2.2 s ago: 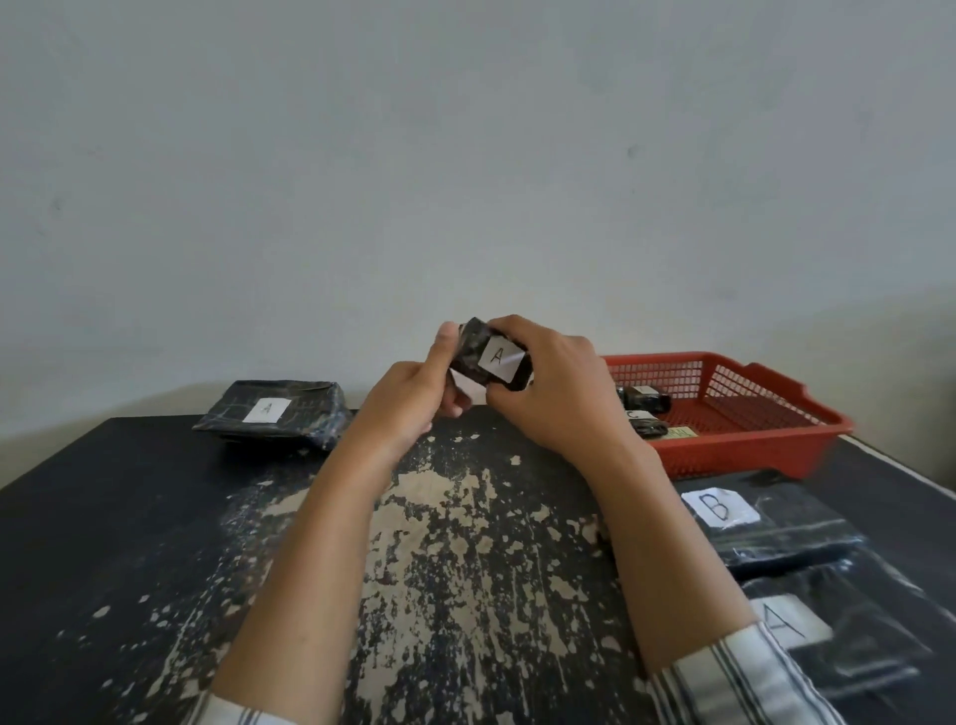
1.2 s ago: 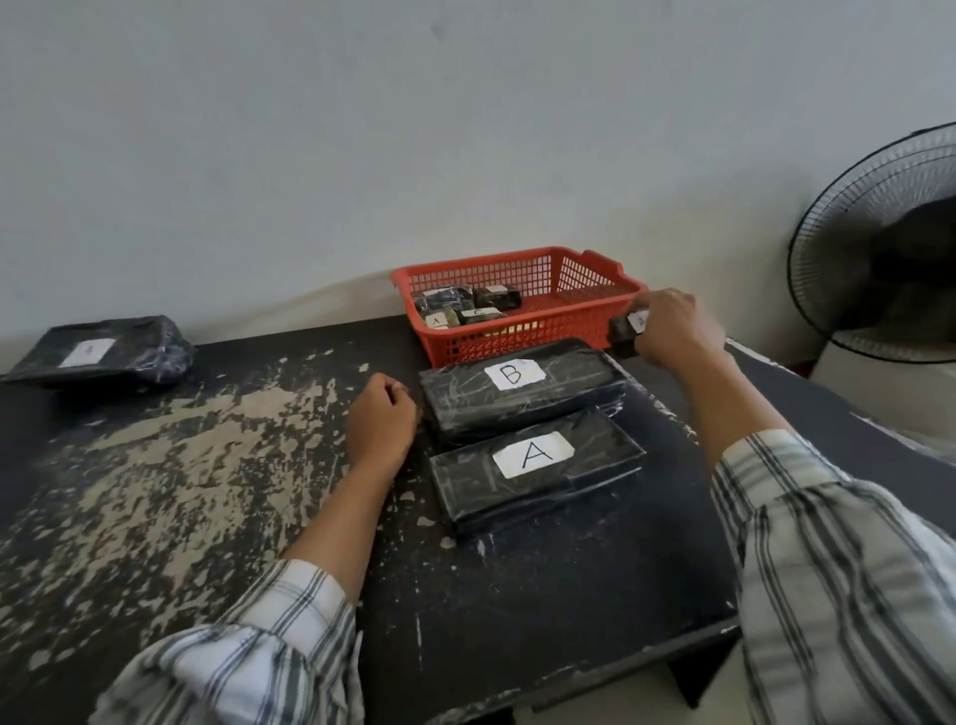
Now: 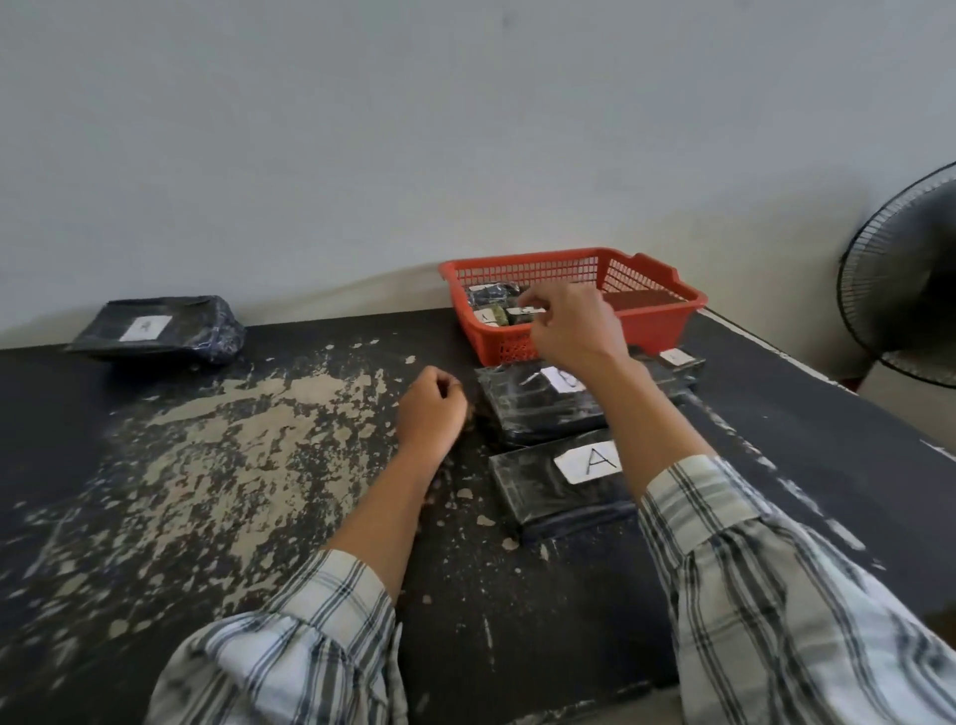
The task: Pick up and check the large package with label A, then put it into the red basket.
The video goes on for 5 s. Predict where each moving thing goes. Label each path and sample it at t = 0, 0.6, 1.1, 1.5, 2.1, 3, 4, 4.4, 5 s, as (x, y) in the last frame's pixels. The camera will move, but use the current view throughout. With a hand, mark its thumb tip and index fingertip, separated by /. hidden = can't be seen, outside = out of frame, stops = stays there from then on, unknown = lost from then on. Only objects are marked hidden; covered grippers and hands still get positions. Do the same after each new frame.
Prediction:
large black package with label A: (157, 329) (157, 329) (152, 328) (165, 296) (250, 182) (279, 188) (301, 214) (307, 231) (311, 223)
left hand: (447, 379)/(452, 381) (182, 368)/(191, 368) (155, 375)/(165, 370) (158, 375)/(165, 367) (188, 204)/(150, 182) (275, 217)/(171, 161) (260, 206)/(209, 183) (232, 180)/(236, 198) (268, 239)/(226, 185)
right hand: (542, 319)/(520, 301) (215, 378)/(231, 332) (179, 367)/(201, 279) (202, 348)/(227, 262) (327, 245)/(335, 106) (297, 215)/(384, 144) (303, 203)/(396, 171) (315, 198)/(388, 168) (380, 174)/(381, 188)

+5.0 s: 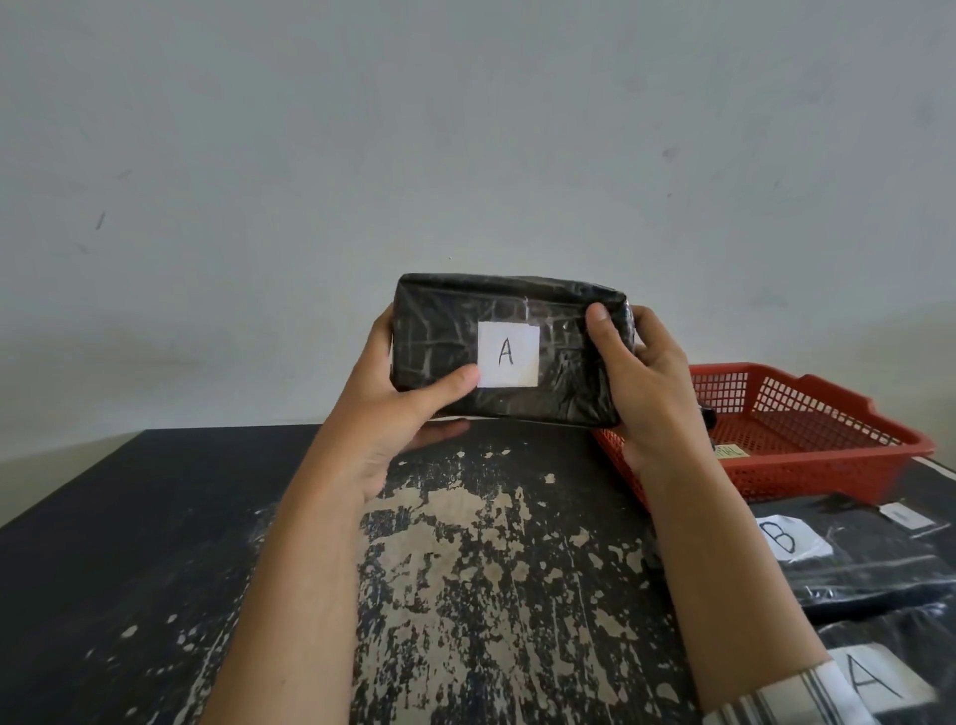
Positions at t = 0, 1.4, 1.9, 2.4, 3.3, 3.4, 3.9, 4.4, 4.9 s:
large black package with label A: (511, 350) (485, 325) (499, 336) (502, 322) (492, 355) (496, 359) (487, 352) (508, 351) (506, 355)
left hand: (478, 369)/(431, 309) (439, 337)/(392, 316) (386, 287)/(414, 309) (450, 359)/(446, 315) (399, 291)/(411, 347) (418, 294)/(419, 349) (429, 300)/(417, 330) (475, 363)/(444, 333) (469, 320)/(428, 283)
right hand: (591, 305)/(584, 316) (527, 344)/(580, 284) (560, 344)/(593, 278) (551, 331)/(587, 270) (545, 313)/(574, 302) (549, 305)/(579, 308) (559, 313)/(567, 293) (549, 331)/(586, 270) (574, 302)/(580, 270)

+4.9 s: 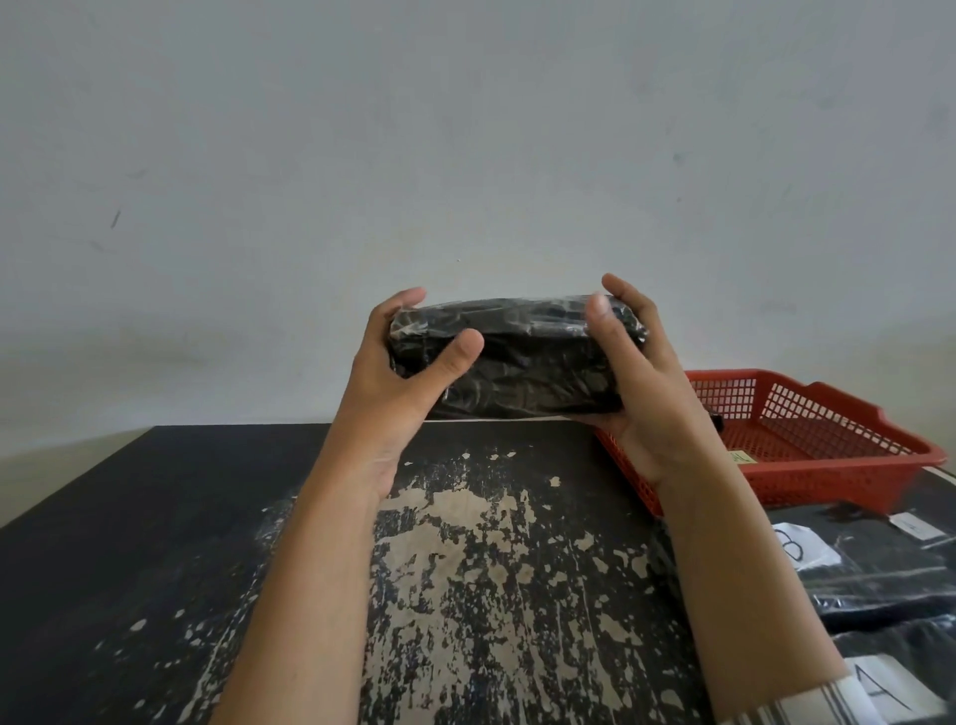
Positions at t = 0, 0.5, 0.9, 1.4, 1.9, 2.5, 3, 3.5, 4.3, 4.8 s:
large black package with label A: (515, 357) (510, 349) (502, 348) (501, 355) (501, 349) (505, 352) (508, 350) (505, 350) (482, 334) (489, 341)
left hand: (480, 322)/(438, 285) (454, 339)/(423, 301) (469, 350)/(430, 325) (486, 369)/(428, 320) (483, 385)/(422, 315) (476, 361)/(435, 319) (460, 324)/(437, 325) (439, 309)/(439, 329) (464, 316)/(365, 281) (459, 298)/(445, 305)
right hand: (584, 305)/(589, 274) (565, 313)/(583, 281) (549, 351)/(569, 298) (541, 343)/(578, 289) (550, 372)/(578, 285) (544, 343)/(571, 299) (553, 315)/(570, 307) (573, 306)/(568, 312) (517, 346)/(553, 289) (550, 299)/(550, 255)

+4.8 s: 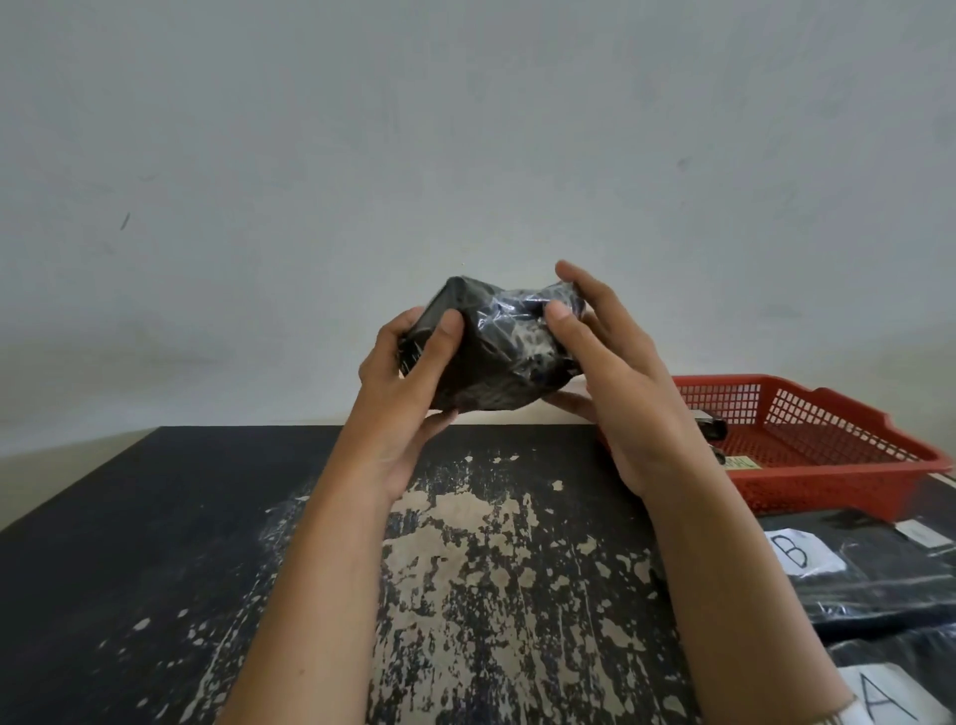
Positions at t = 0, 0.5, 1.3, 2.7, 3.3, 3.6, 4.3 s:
large black package with label A: (493, 344) (510, 360) (514, 370) (509, 351) (504, 359) (510, 374) (503, 348)
left hand: (463, 301)/(449, 308) (513, 372)/(487, 306) (524, 401)/(493, 319) (468, 311)/(460, 299) (489, 403)/(487, 328) (450, 300)/(503, 333) (501, 349)/(501, 301)
right hand: (553, 303)/(554, 259) (533, 330)/(540, 298) (556, 329)/(542, 329) (550, 353)/(537, 315) (560, 332)/(544, 309) (550, 367)/(534, 344) (519, 337)/(532, 298)

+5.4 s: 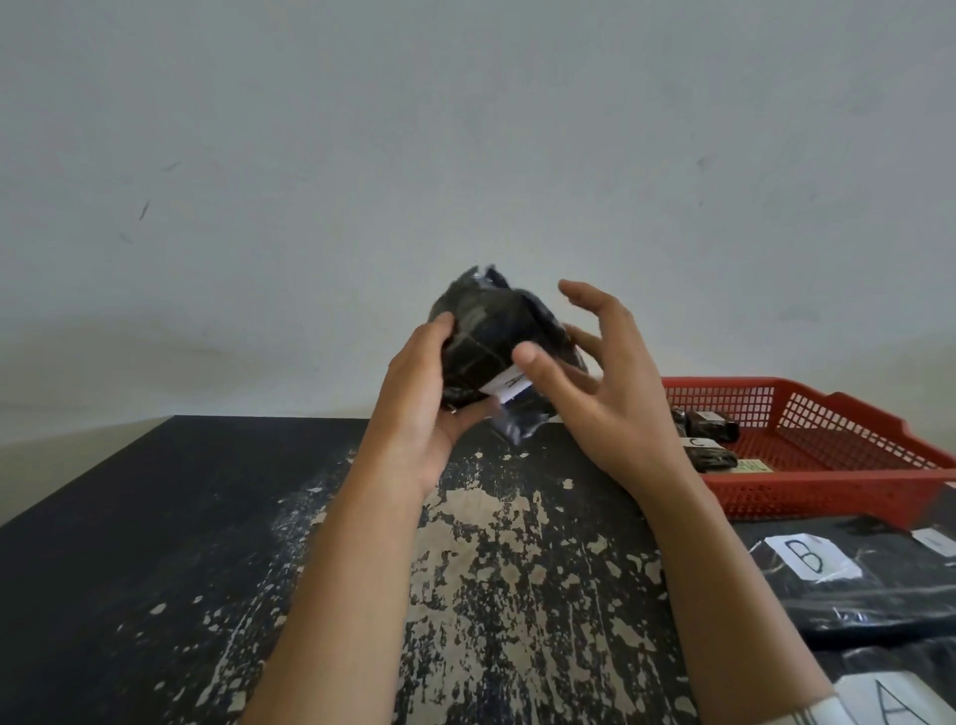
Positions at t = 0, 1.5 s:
large black package with label A: (505, 353) (786, 434)
left hand: (454, 316)/(491, 323) (606, 447)/(612, 444)
right hand: (516, 349)/(552, 286) (860, 462)/(740, 392)

